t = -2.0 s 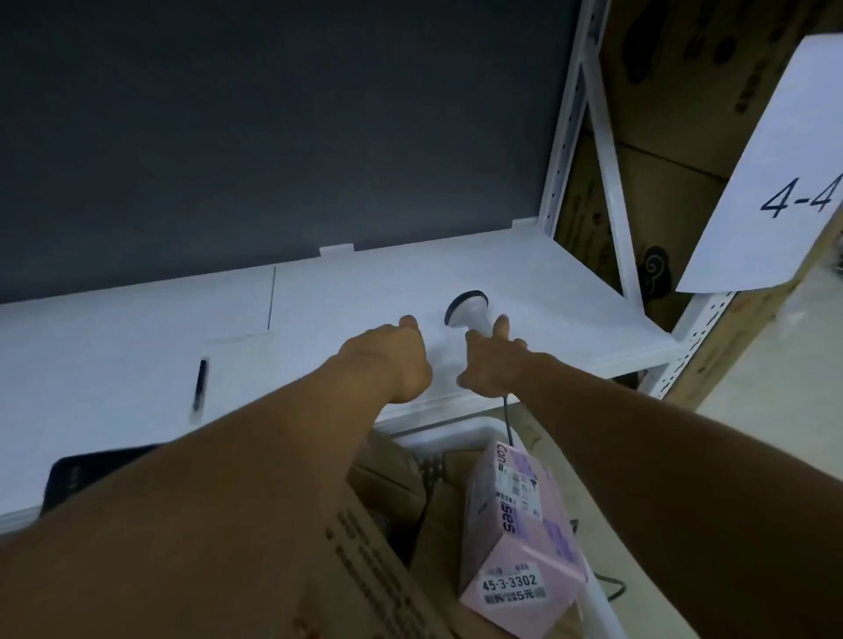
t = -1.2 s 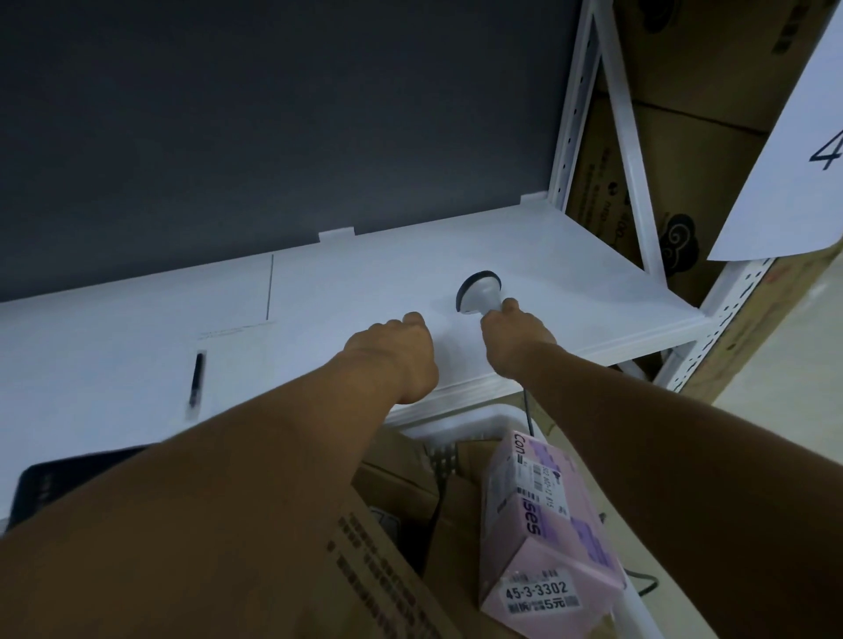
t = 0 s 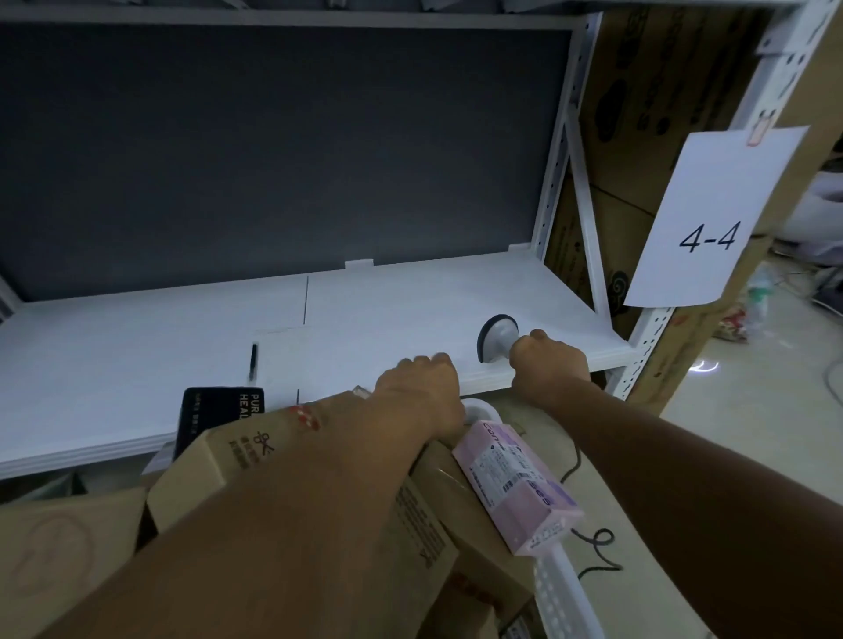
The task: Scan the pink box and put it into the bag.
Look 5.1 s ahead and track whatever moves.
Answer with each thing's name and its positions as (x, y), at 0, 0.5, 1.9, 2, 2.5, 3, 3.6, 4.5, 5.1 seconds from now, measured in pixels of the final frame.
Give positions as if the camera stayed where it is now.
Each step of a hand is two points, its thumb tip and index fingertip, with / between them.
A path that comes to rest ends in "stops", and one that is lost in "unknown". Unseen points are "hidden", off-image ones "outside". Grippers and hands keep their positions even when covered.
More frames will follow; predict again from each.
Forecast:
grey barcode scanner: (503, 341) (522, 386) (536, 377) (537, 358) (491, 314) (259, 269) (118, 321) (148, 340) outside
pink box: (515, 487) (526, 492) (508, 453) (499, 440) (402, 421) (117, 490) outside (18, 419) outside
left hand: (452, 401)/(440, 370) (525, 459)/(507, 455) (541, 476)/(497, 445) (533, 459)/(491, 431) (386, 424)/(366, 419) outside/(7, 510) outside outside outside
right hand: (523, 371)/(521, 354) (545, 417)/(543, 390) (542, 401)/(556, 398) (542, 389)/(554, 386) (478, 374)/(477, 372) (207, 327)/(246, 344) (19, 387)/(97, 387) (110, 385)/(112, 389) outside

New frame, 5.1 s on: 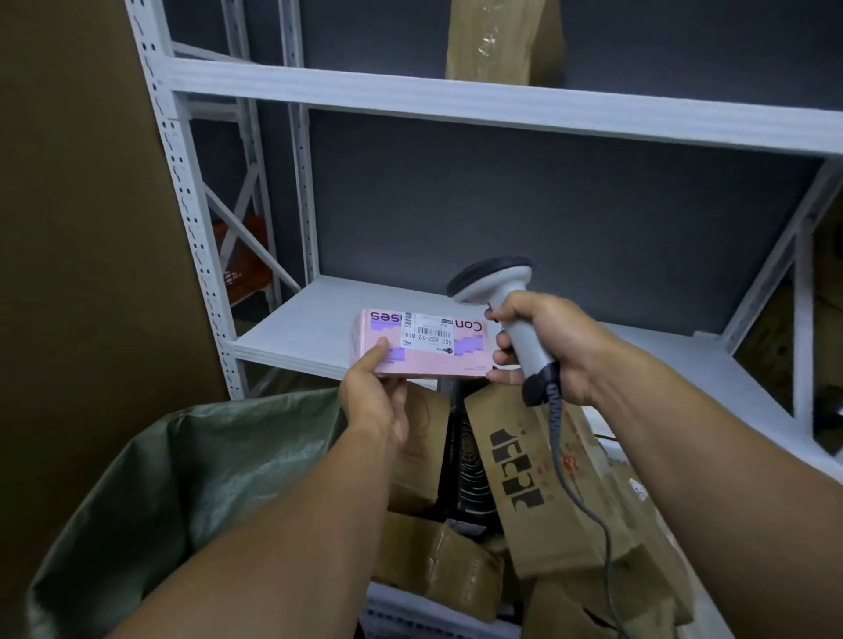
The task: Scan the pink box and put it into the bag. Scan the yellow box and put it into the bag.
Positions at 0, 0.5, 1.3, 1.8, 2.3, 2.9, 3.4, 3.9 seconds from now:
grey barcode scanner: (508, 306) (483, 340) (504, 333) (483, 326) (374, 337) (352, 343) (430, 353) (461, 380)
pink box: (425, 343) (408, 371) (382, 375) (359, 364) (241, 401) (206, 456) (224, 494) (245, 539)
left hand: (396, 347)/(391, 343) (375, 378)/(375, 373) (353, 383)/(352, 375) (330, 377)/(331, 374) (222, 416)/(237, 432) (191, 436)/(223, 457) (245, 422)/(264, 448) (347, 422)/(335, 434)
right hand: (493, 318)/(490, 322) (464, 343)/(465, 356) (477, 343)/(483, 354) (454, 337)/(460, 346) (353, 343)/(358, 349) (335, 354)/(343, 361) (415, 365)/(420, 373) (445, 383)/(447, 400)

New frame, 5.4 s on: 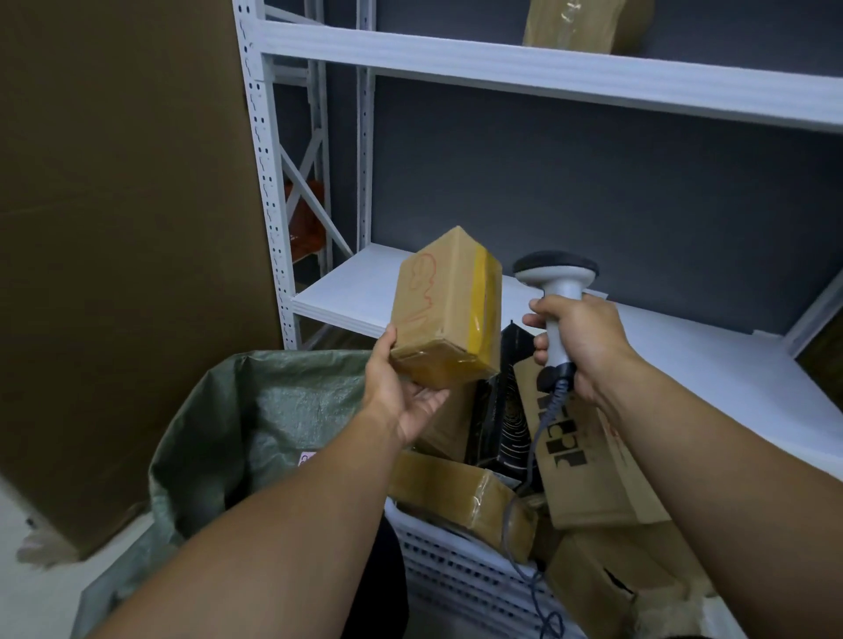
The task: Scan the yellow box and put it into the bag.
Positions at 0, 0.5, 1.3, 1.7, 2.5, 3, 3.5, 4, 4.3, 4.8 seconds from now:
grey barcode scanner: (560, 295) (589, 255) (658, 229) (653, 267) (663, 280) (631, 272) (590, 246) (602, 232) (576, 240) (462, 262)
small cardboard box with yellow tape: (447, 308) (475, 337) (531, 282) (519, 292) (544, 299) (462, 286) (437, 288) (430, 300) (415, 301) (311, 328)
left hand: (399, 328)/(429, 341) (435, 371)/(443, 370) (471, 261)/(478, 291) (434, 290)/(461, 293) (492, 299)/(499, 304) (442, 307)/(440, 286) (435, 313)/(425, 293) (426, 327)/(419, 303) (414, 327)/(399, 306) (310, 342)/(296, 336)
right hand: (534, 304)/(536, 306) (560, 262)/(565, 263) (622, 223)/(632, 228) (623, 278)/(625, 268) (632, 301)/(638, 293) (606, 279)/(603, 278) (561, 248)/(567, 261) (572, 241)/(576, 253) (547, 247)/(549, 259) (433, 274)/(439, 279)

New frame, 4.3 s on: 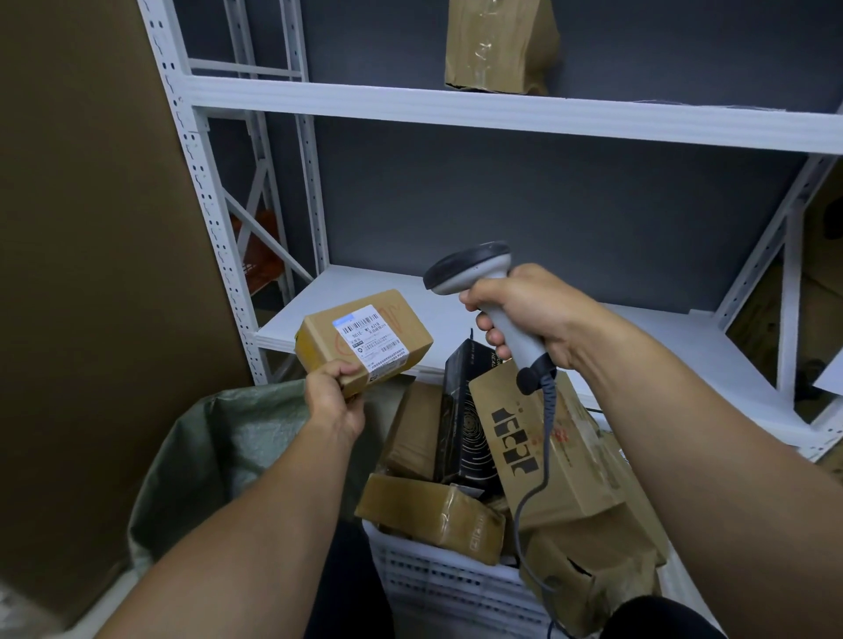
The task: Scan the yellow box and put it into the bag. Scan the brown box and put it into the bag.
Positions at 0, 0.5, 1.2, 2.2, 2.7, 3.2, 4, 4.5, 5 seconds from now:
grey barcode scanner: (487, 290) (397, 311) (349, 348) (515, 348) (600, 382) (613, 383) (596, 357) (624, 314) (622, 319)
small cardboard box with yellow tape: (364, 343) (269, 379) (231, 495) (243, 530) stops
large brown box with red-patterned tape: (547, 445) (547, 445) (547, 445) (547, 445) (547, 445) (543, 442) (503, 360) (499, 311) (499, 362)
left hand: (363, 371)/(349, 349) (268, 396)/(254, 390) (243, 473)/(257, 466) (383, 394)/(381, 381) (478, 415)/(482, 409) (559, 417)/(530, 426) (530, 348)/(491, 357) (536, 343)/(461, 290) (530, 417)/(511, 322)
right hand: (463, 299)/(467, 307) (372, 325)/(379, 328) (327, 360)/(334, 365) (491, 351)/(498, 360) (576, 386)/(583, 400) (594, 394)/(598, 404) (572, 356)/(572, 366) (603, 306)/(604, 314) (591, 315)/(596, 324)

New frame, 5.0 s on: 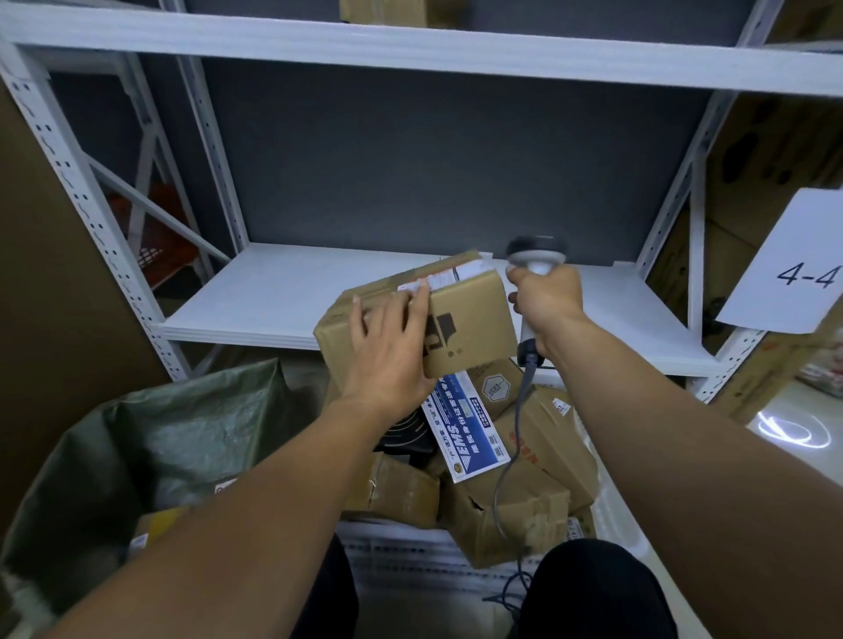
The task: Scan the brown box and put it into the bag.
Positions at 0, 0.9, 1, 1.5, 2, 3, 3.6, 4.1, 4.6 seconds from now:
grey barcode scanner: (536, 266) (507, 361) (507, 361) (502, 352) (493, 345) (441, 259) (410, 283) (410, 274) (402, 271)
large brown box with red-patterned tape: (419, 324) (416, 370) (413, 370) (409, 367) (396, 363) (336, 296) (313, 293) (300, 301) (291, 302)
left hand: (450, 377)/(421, 277) (384, 376)/(317, 339) (379, 375)/(298, 375) (376, 373)/(349, 399) (361, 369)/(332, 397) (316, 337)/(288, 351) (287, 307)/(233, 308) (271, 318)/(220, 309) (255, 322)/(211, 333)
right hand: (505, 264)/(512, 274) (488, 367)/(496, 372) (488, 366)/(495, 371) (482, 358)/(490, 361) (470, 350)/(479, 354) (416, 263)/(419, 279) (411, 313)/(425, 313) (414, 306)/(435, 305) (399, 302)/(411, 302)

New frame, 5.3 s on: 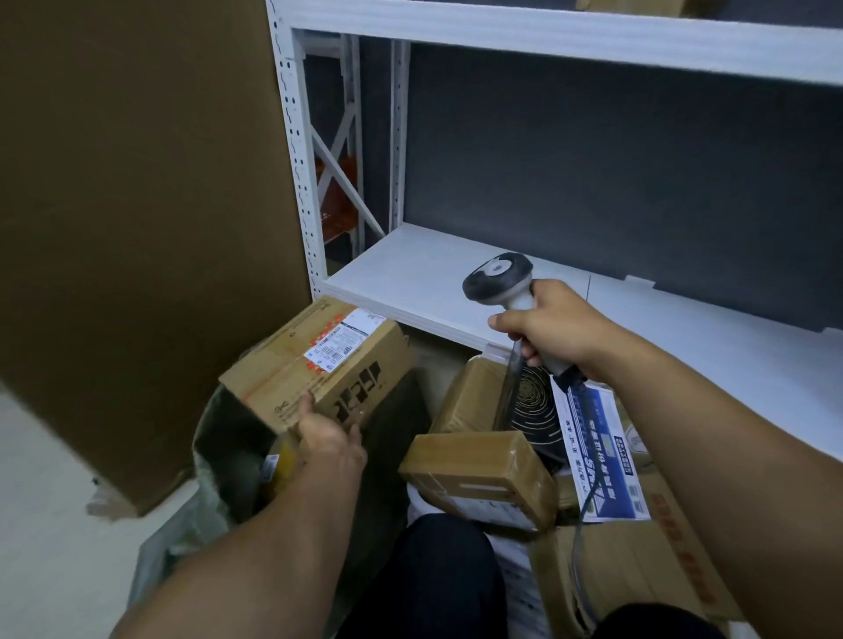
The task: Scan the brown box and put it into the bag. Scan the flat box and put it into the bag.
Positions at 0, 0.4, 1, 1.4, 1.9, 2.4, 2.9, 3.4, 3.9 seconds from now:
grey barcode scanner: (510, 292) (484, 305) (497, 312) (527, 312) (596, 331) (636, 371) (652, 388) (671, 406) (730, 409)
large brown box with red-patterned tape: (320, 369) (299, 402) (331, 419) stops
flat crumpled cardboard box: (609, 573) (609, 573) (609, 573) (609, 573) (609, 573) (609, 573) (627, 576) (637, 576) (653, 578)
left hand: (308, 391)/(317, 410) (294, 413)/(319, 422) (333, 434)/(340, 430) (404, 395)/(409, 387) (525, 401)/(541, 407) (569, 521)/(572, 520) (584, 567)/(582, 574) (604, 544)/(589, 559) (636, 550)/(616, 549)
right hand: (490, 318)/(501, 314) (471, 332)/(482, 330) (483, 339)/(496, 338) (514, 339)/(524, 337) (582, 356)/(592, 361) (616, 389)/(631, 398) (631, 404)/(647, 414) (654, 422)/(662, 430) (702, 433)/(715, 436)

